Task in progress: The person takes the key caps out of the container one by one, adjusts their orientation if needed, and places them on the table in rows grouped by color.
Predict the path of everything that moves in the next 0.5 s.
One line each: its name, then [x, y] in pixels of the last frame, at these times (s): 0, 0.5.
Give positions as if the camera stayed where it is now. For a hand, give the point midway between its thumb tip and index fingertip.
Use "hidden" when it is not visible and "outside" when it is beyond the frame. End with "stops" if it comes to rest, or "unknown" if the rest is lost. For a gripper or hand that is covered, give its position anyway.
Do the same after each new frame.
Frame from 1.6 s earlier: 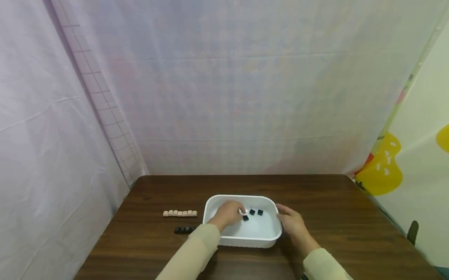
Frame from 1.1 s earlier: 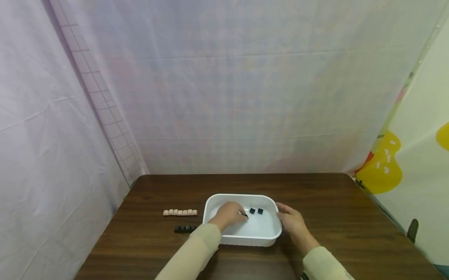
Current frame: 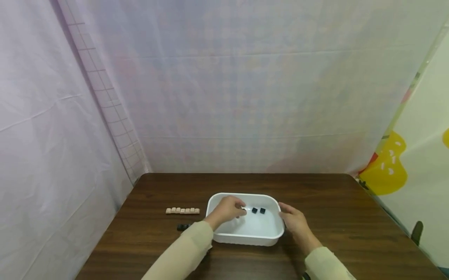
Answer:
black key cap: [243, 208] [232, 204]
left hand: [251, 208] [239, 202]

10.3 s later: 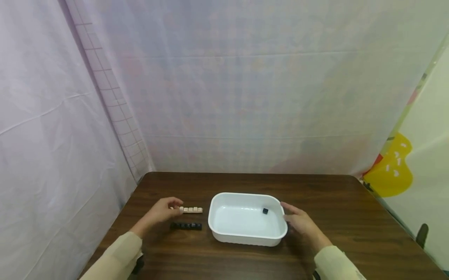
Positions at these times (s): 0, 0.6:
left hand: [191, 206] [254, 202]

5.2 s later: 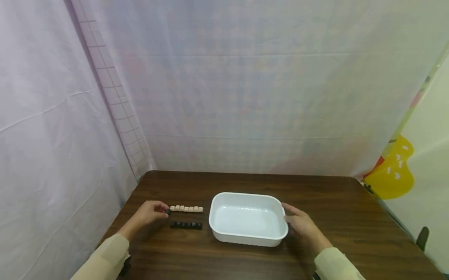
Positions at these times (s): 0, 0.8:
black key cap: [168, 212] [168, 223]
left hand: [177, 211] [176, 223]

